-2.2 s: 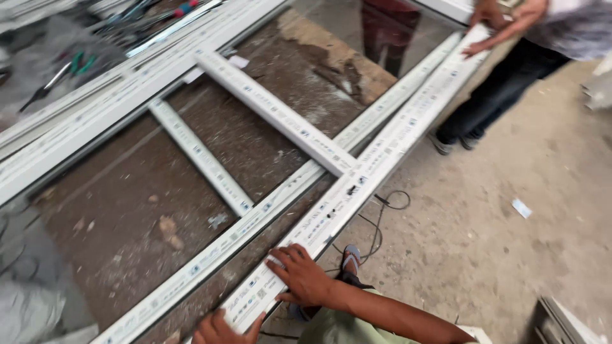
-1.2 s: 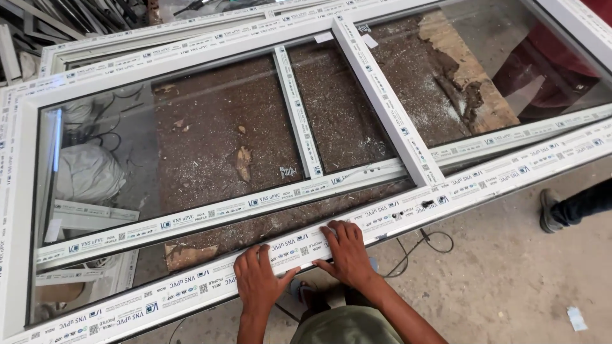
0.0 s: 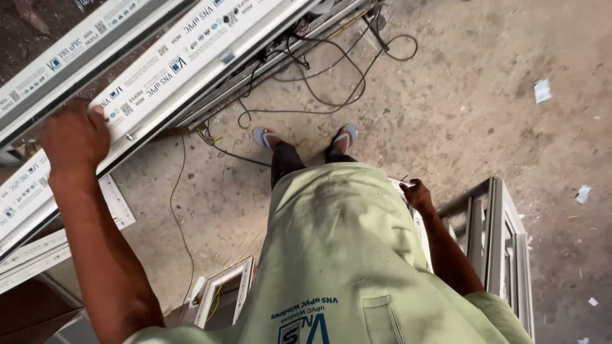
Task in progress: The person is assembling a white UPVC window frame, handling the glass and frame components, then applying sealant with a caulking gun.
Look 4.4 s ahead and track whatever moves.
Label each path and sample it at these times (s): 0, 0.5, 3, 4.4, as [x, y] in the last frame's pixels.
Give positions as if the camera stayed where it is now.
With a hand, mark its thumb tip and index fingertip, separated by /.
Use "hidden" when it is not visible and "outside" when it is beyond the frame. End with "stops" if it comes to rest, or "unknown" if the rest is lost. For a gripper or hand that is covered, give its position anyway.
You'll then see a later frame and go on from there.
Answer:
white uPVC glazed window frame with crossbar: [163, 72] [160, 70] outside outside
left hand: [98, 106]/[88, 109] [88, 104]/[86, 108] [513, 135]/[479, 134] outside
right hand: [399, 184]/[410, 180] [371, 169]/[375, 170] [498, 207]/[493, 212] outside

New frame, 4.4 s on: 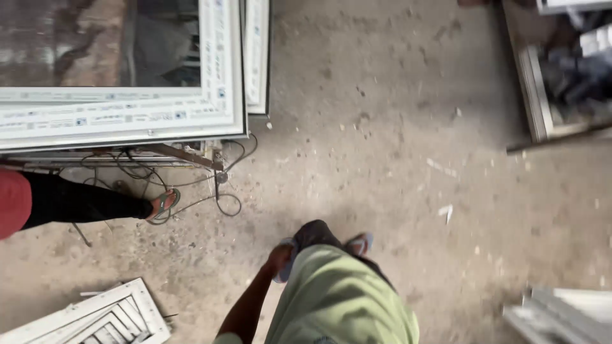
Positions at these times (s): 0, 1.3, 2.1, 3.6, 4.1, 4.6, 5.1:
left hand: [295, 241]/[295, 249] outside outside outside outside outside outside
right hand: [400, 312]/[381, 312] outside outside unknown

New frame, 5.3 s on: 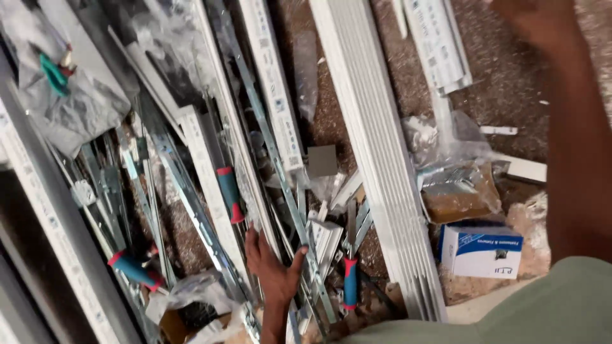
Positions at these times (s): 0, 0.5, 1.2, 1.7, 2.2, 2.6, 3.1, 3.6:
orange caulking gun with sealant tube: [400, 15] [399, 4] [486, 7] outside outside outside outside outside
left hand: [306, 246]/[261, 228] [305, 242]/[259, 227] [306, 250]/[262, 232] outside outside outside outside outside
right hand: [486, 17]/[493, 6] outside outside outside outside outside outside outside

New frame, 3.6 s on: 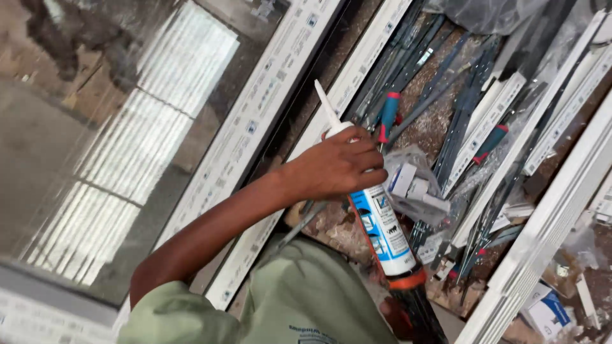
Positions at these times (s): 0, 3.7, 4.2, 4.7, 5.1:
orange caulking gun with sealant tube: [390, 244] [304, 21] [348, 18] [374, 48] [378, 59]
left hand: [363, 185]/[372, 177] [330, 35]/[331, 25] [337, 48]/[342, 27] [392, 65]/[400, 75] [386, 94]/[376, 97]

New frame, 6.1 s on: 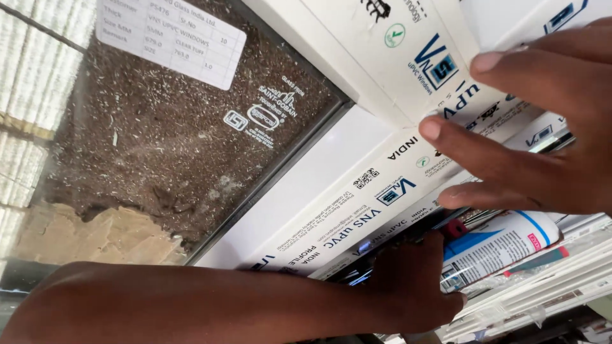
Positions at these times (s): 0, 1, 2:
orange caulking gun with sealant tube: [488, 253] [501, 266] [505, 267]
left hand: [463, 306]/[434, 259] [464, 317]/[446, 253] [460, 317]/[444, 258]
right hand: [466, 214]/[439, 152] [478, 234]/[436, 153] [495, 186]/[496, 110]

